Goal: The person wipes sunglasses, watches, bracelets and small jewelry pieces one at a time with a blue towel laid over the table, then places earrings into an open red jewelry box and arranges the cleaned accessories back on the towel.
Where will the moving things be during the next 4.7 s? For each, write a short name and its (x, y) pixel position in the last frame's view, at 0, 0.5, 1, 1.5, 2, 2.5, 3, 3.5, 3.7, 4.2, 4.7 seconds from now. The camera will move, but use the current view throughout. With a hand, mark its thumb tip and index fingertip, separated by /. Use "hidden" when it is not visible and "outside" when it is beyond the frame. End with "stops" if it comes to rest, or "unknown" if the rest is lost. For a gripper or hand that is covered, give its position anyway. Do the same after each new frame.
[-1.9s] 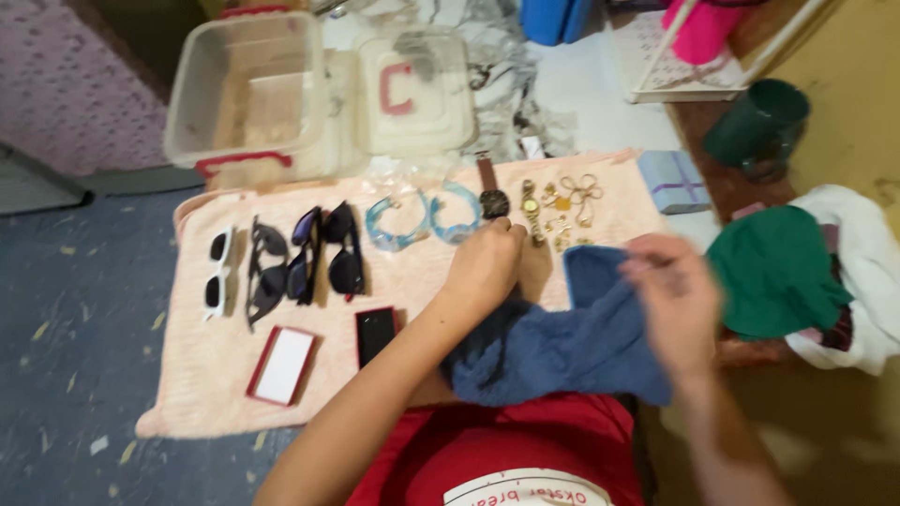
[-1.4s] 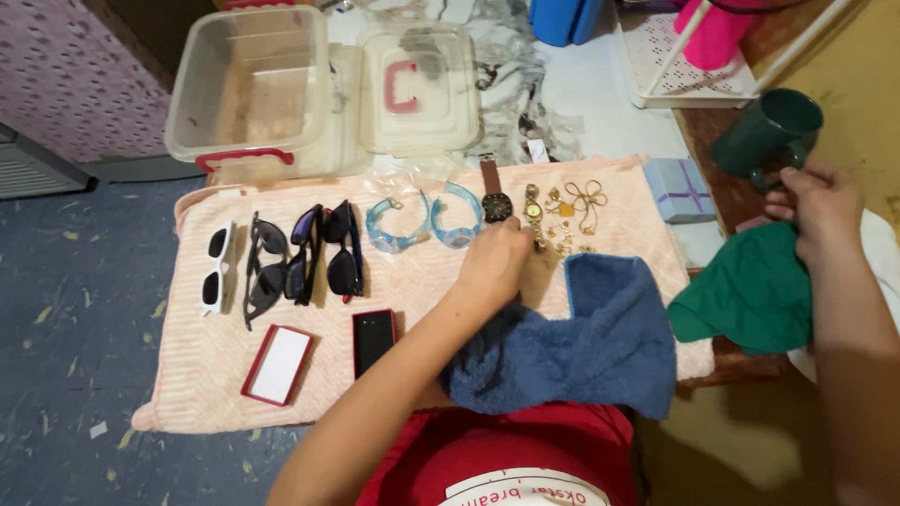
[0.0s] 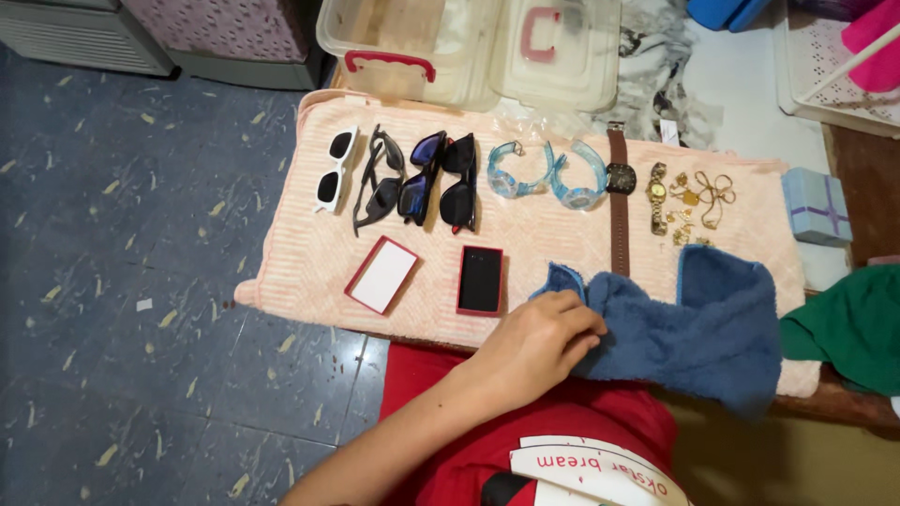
blue towel: (675, 330) (677, 334) (680, 337) (679, 334) (689, 334) (674, 343) (673, 311) (641, 291) stops
left hand: (593, 343)/(595, 333) (593, 346)/(597, 336) (602, 324)/(604, 314) (585, 319)/(591, 314) (626, 309)/(630, 296) (615, 297)/(623, 284) (565, 249)/(570, 235) (602, 290)/(601, 272) (609, 296)/(610, 278) (606, 305)/(614, 288) (604, 300)/(599, 286)
right hand: (856, 306)/(859, 311) (761, 349)/(766, 348) (723, 390)/(729, 384) (711, 415)/(717, 403) (709, 418)/(717, 396) (620, 309)/(614, 283) (664, 269)/(657, 247) (617, 286)/(627, 246) (623, 292)/(632, 248) (621, 297)/(626, 257) (619, 298)/(626, 261)

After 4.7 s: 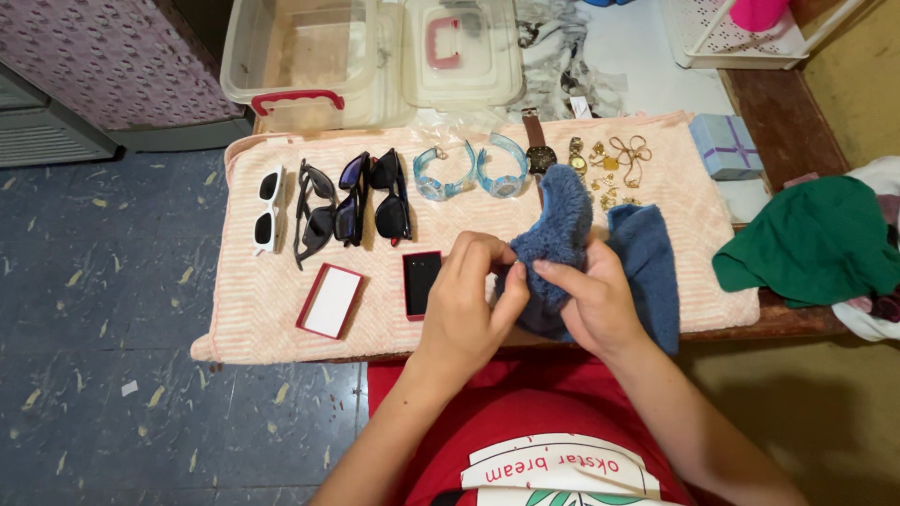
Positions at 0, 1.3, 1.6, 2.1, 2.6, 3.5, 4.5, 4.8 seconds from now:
blue towel: (577, 256) (575, 277) (577, 278) (580, 274) (577, 271) (641, 272) (654, 274) (650, 280)
red jewelry box with black insert: (419, 284) (419, 284) (419, 284) (419, 284) (419, 284) (513, 226) (497, 225) (497, 225)
left hand: (519, 269)/(507, 257) (409, 273)/(404, 264) (408, 266)/(404, 254) (415, 267)/(407, 260) (410, 271)/(409, 262) (502, 211)/(493, 200) (603, 182)/(602, 173) (609, 181)/(608, 174)
right hand: (544, 265)/(543, 230) (546, 266)/(552, 240) (549, 267)/(556, 237) (552, 267)/(560, 237) (552, 267)/(559, 237) (686, 272)/(708, 232) (710, 274)/(713, 241) (708, 274)/(711, 246)

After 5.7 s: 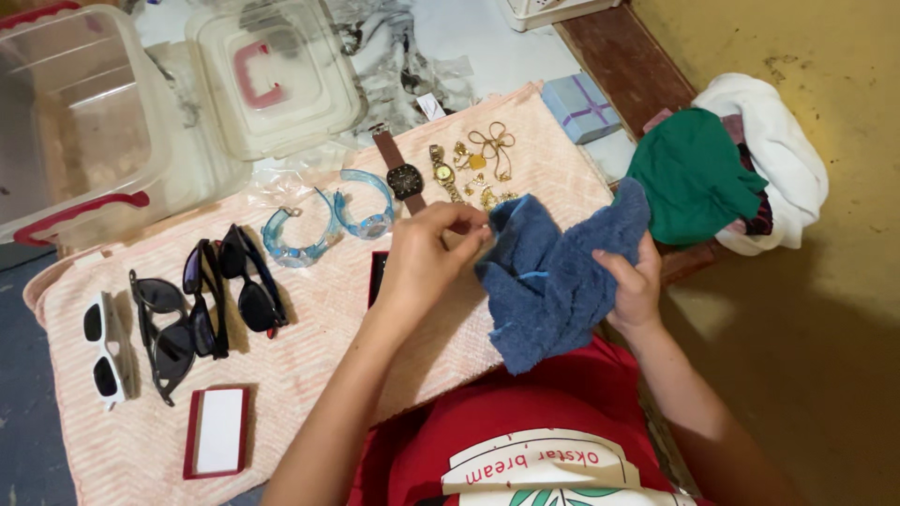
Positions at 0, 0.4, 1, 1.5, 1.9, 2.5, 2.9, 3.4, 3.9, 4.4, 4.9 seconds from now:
blue towel: (560, 278) (555, 283) (530, 302) (534, 298) (533, 297) (523, 299) (525, 300) (527, 300) (527, 305) (525, 300) (515, 302)
gold flower stud earring: (487, 228) (496, 241) (514, 305) (519, 304) (494, 296) (487, 296) (491, 294) (502, 298) (513, 303) (488, 301) hidden
left hand: (484, 233)/(480, 220) (493, 250)/(487, 237) (505, 310)/(504, 295) (511, 313)/(511, 295) (493, 303)/(489, 289) (486, 304)/(480, 288) (488, 302)/(484, 288) (502, 314)/(499, 296) (505, 318)/(500, 304) (491, 310)/(481, 296) (488, 315)/(485, 301)
right hand: (601, 252)/(608, 217) (589, 246)/(589, 225) (527, 293)/(526, 261) (536, 295)/(536, 255) (544, 281)/(542, 249) (534, 296)/(522, 263) (542, 274)/(534, 255) (531, 291)/(528, 264) (530, 296)/(531, 271) (538, 287)/(542, 257) (509, 306)/(511, 273)

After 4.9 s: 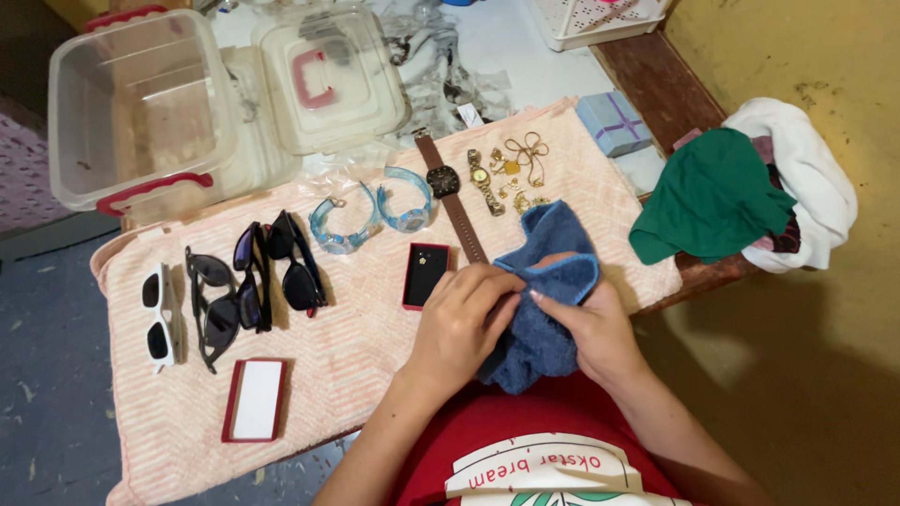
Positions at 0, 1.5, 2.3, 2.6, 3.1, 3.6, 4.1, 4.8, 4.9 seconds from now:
blue towel: (541, 295) (531, 301) (532, 300) (531, 300) (534, 299) (534, 298) (538, 295) (599, 274) (627, 279)
red jewelry box with black insert: (425, 275) (425, 275) (425, 275) (446, 271) (444, 272) (432, 272) (426, 270) (523, 207) (551, 196)
left hand: (517, 299)/(516, 284) (419, 263)/(421, 261) (425, 286)/(430, 266) (424, 290)/(439, 257) (413, 278)/(422, 241) (410, 281)/(401, 260) (408, 280)/(399, 260) (500, 220)/(497, 196) (530, 205)/(529, 183)
right hand: (536, 299)/(540, 268) (543, 283)/(547, 264) (544, 283)/(549, 262) (544, 285)/(549, 265) (545, 284)/(549, 266) (547, 283)/(551, 262) (564, 270)/(574, 250) (644, 218)/(634, 200) (692, 215)/(680, 195)

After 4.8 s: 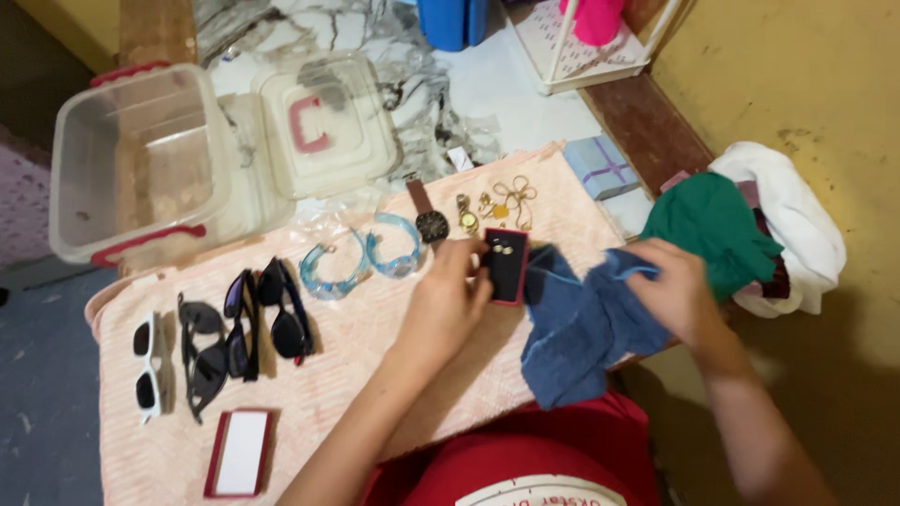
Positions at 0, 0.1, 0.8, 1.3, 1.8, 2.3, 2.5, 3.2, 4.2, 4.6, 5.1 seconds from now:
blue towel: (588, 323) (616, 330) (632, 319) (606, 325) (604, 324) (609, 326) (617, 322) (602, 326) stops
red jewelry box with black insert: (505, 266) (533, 254) (580, 233) stops
small pearl stud earring: hidden hidden hidden hidden hidden hidden (537, 241) hidden (594, 285) (599, 279) (605, 275)
left hand: (484, 274)/(481, 251) (515, 258)/(513, 236) (584, 298)/(578, 276) (495, 209)/(495, 205) (487, 221)/(486, 213) (495, 228)/(488, 222) (535, 242)/(533, 233) (581, 279)/(576, 269) (590, 290)/(585, 279) (598, 285)/(597, 272) (596, 276)/(600, 263)
right hand: (631, 268)/(621, 250) (679, 266)/(666, 246) (675, 260)/(689, 246) (643, 258)/(651, 241) (638, 255)/(646, 238) (645, 258)/(661, 239) (657, 261)/(676, 246) (589, 290)/(596, 268) (602, 293)/(609, 273) (613, 287)/(623, 266) (614, 283)/(622, 267)

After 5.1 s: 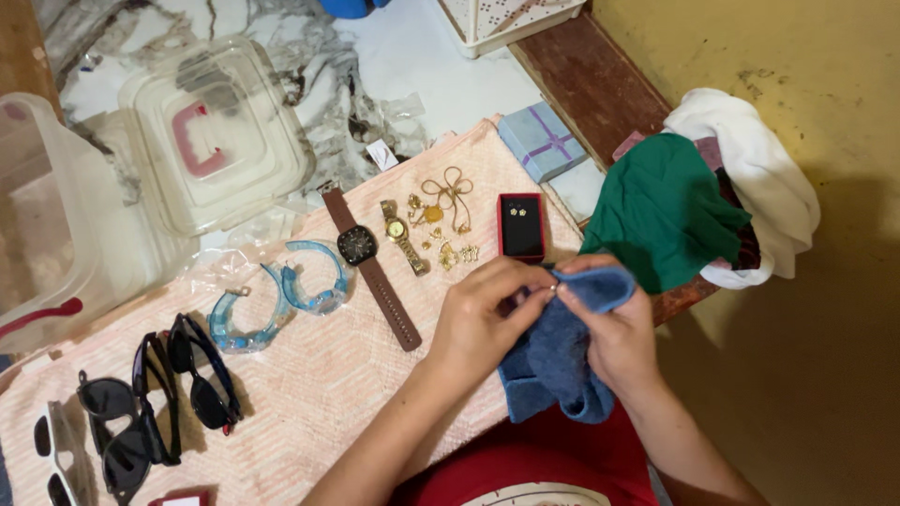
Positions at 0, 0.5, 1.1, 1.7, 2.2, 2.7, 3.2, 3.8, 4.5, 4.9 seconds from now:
small pearl stud earring: (553, 288) (526, 198) hidden hidden hidden (531, 206) stops
small pearl stud earring: hidden hidden hidden hidden hidden hidden hidden hidden (519, 296) (526, 321)
left hand: (541, 293)/(544, 278) (522, 203)/(523, 193) (523, 202)/(521, 201) (513, 215)/(526, 195) (512, 220)/(525, 197) (507, 213)/(527, 187) (395, 206)/(398, 196) (426, 257)/(422, 249) (509, 311)/(520, 297) (518, 328)/(523, 320)
right hand: (565, 290)/(572, 270) (570, 285)/(579, 271) (571, 282)/(580, 270) (571, 282)/(581, 269) (571, 281)/(580, 269) (572, 282)/(580, 269) (577, 284)/(585, 269) (575, 285)/(582, 271) (561, 305)/(577, 290) (529, 323)/(535, 310)

